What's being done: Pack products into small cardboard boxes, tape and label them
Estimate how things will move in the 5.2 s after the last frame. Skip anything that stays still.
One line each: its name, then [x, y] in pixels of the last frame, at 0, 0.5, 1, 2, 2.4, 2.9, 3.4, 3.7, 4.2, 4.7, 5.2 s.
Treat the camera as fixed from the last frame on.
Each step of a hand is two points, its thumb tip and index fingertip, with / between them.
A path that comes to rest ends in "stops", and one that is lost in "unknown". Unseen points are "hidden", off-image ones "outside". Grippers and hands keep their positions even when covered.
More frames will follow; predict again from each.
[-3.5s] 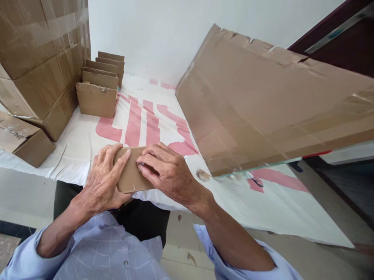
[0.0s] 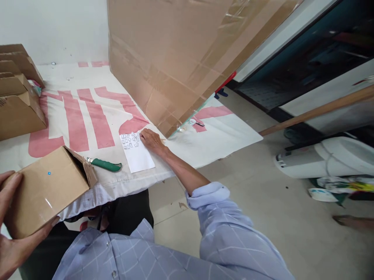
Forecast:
small cardboard box: hidden hidden [25, 211] [29, 231] [29, 236] [35, 242] [30, 261] [42, 253] [44, 254] [43, 252] [48, 248]
green utility knife: [105, 165] [105, 165] [105, 165] [101, 164] [90, 166] [63, 218] [66, 217] [76, 213] [91, 203] [95, 201] [100, 201]
strip of clear tape: hidden hidden [49, 185] [46, 208] [44, 213] [45, 223] [39, 241] [53, 232] [60, 233] [62, 230] [66, 225]
right hand: [142, 137]/[140, 138] [145, 138]/[140, 138] [109, 168]/[106, 161] [104, 175]/[104, 173] [85, 185]/[92, 184] [41, 268]/[52, 251] [42, 267]/[65, 243] [55, 263]/[83, 237] [81, 237]/[99, 224] [92, 229]/[99, 217] [99, 225]/[110, 212]

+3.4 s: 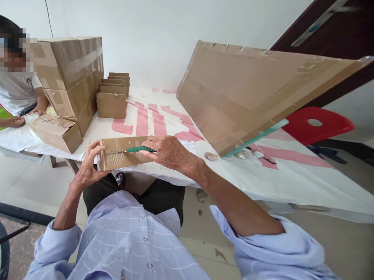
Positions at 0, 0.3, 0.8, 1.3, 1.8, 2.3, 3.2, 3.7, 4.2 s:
green utility knife: [140, 149] [147, 150] [156, 150] [158, 152] [160, 154] [161, 150] hidden hidden hidden
strip of clear tape: [133, 145] [139, 146] [144, 147] [144, 147] [143, 149] [134, 145] [141, 149] stops
left hand: [110, 169]/[106, 148] [112, 169]/[114, 154] [114, 169]/[119, 155] [112, 168]/[119, 156] [109, 170]/[115, 157] [107, 168]/[105, 153] [110, 170]/[114, 155] stops
right hand: [138, 151]/[144, 153] [144, 152]/[155, 155] [155, 153]/[164, 156] [162, 153]/[164, 155] [164, 156]/[171, 156] [162, 152]/[163, 153] [143, 150]/[145, 154] [145, 151]/[145, 155] [147, 151]/[150, 154]

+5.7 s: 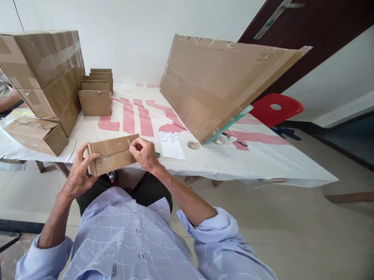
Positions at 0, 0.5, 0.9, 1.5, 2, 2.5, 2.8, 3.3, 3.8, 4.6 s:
small cardboard box: [114, 154] [112, 152] [113, 153] [111, 151] [112, 146] [110, 135] stops
strip of clear tape: [129, 145] [128, 143] [126, 145] [132, 144] [143, 139] [167, 145] [175, 155] [204, 142] hidden hidden
left hand: [97, 171]/[100, 156] [98, 170]/[99, 155] [99, 170]/[100, 155] [99, 170]/[98, 154] [104, 163]/[96, 146] [108, 146]/[100, 129] [182, 147]/[172, 148] [215, 141]/[204, 143] [202, 134]/[201, 133] [223, 148]/[214, 142]
right hand: [131, 147]/[132, 150] [133, 140]/[134, 144] [125, 146]/[131, 147] [136, 142]/[137, 146] [148, 138]/[147, 142] [171, 141]/[168, 149] [175, 150]/[175, 156] [203, 144]/[193, 146] [217, 155]/[208, 159] [239, 156]/[229, 159]

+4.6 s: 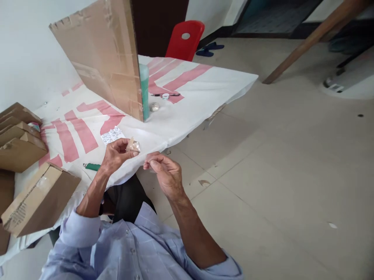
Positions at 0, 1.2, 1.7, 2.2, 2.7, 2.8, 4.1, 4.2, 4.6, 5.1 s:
crumpled wad of tape: [133, 146] [90, 233] [86, 236] [84, 235] [82, 241] [82, 241] [84, 258] [83, 259] [74, 229] [74, 239]
left hand: [140, 153]/[134, 147] outside/[63, 272] outside/[59, 277] outside/[55, 279] outside outside outside outside outside outside
right hand: [149, 161]/[147, 165] outside outside outside outside/[39, 270] outside/[44, 265] outside outside outside outside

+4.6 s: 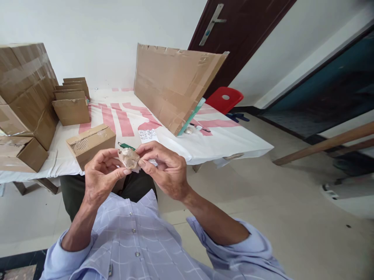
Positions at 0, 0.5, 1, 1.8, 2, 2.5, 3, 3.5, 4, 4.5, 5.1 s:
crumpled wad of tape: [130, 159] [131, 164] [133, 168] [138, 171] [136, 171] [135, 170] [130, 170] [134, 180] [132, 183] hidden hidden
left hand: [134, 173]/[121, 155] [135, 171]/[130, 158] [132, 174]/[133, 157] [134, 178]/[143, 162] [134, 178]/[144, 164] [141, 183]/[142, 161] [126, 178]/[131, 164] [130, 187]/[136, 179] [127, 181]/[138, 183] [135, 166]/[139, 169] [154, 152]/[152, 149]
right hand: [139, 161]/[140, 168] [141, 172]/[139, 175] [143, 178]/[140, 181] [145, 172]/[143, 180] [144, 171]/[142, 179] [140, 164]/[142, 172] [137, 172]/[136, 177] [136, 174]/[137, 180] [126, 189]/[125, 177] [116, 169]/[117, 174] [243, 154]/[233, 161]

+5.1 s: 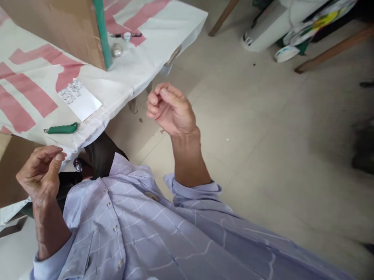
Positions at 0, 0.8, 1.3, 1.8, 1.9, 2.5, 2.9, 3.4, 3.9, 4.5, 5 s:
crumpled wad of tape: hidden [181, 158] [181, 158] [171, 140] [169, 136] [42, 195] [1, 265] outside outside [7, 198] [7, 113]
left hand: [65, 153]/[60, 151] [144, 187]/[151, 181] [132, 178]/[129, 183] [128, 173]/[126, 175] [127, 166]/[126, 165] [73, 174]/[72, 162] [49, 212]/[63, 190] [46, 215]/[63, 204] [42, 204]/[60, 196] [71, 161]/[66, 144] [72, 134]/[70, 122]
right hand: [155, 84]/[153, 97] [219, 77]/[222, 81] [170, 154]/[172, 152] unknown

